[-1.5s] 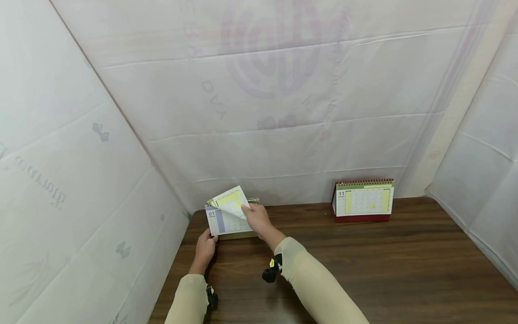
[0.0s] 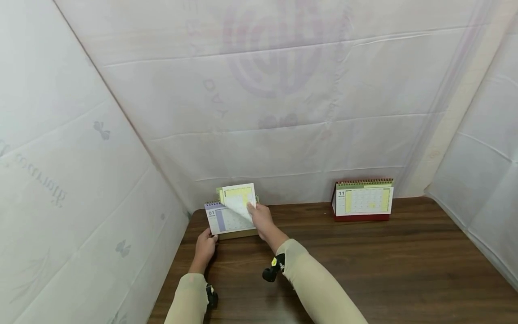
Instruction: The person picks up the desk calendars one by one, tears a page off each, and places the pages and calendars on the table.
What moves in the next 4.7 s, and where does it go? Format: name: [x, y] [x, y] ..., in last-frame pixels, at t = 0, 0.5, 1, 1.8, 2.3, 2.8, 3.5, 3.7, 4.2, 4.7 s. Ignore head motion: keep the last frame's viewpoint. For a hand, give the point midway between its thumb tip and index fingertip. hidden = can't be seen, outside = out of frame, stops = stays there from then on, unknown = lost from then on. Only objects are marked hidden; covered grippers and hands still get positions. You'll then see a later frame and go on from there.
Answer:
white and yellow calendar page: [239, 200] [239, 200] [241, 200] [232, 212] [229, 201] [237, 198] [240, 197] [237, 197] [235, 199] [232, 200]
right hand: [239, 206] [239, 206] [240, 206] [234, 217] [238, 217] [243, 211] stops

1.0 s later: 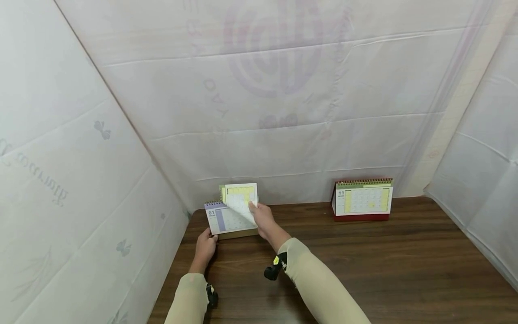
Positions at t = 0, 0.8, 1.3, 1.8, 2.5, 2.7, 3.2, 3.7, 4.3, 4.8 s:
white and yellow calendar page: [241, 200] [232, 212] [230, 200] [237, 197] [240, 197] [238, 197] [235, 199] stops
right hand: [240, 205] [234, 216] [238, 217] [243, 211] [245, 207] [244, 206] [245, 206] [244, 208] [245, 208] [244, 213]

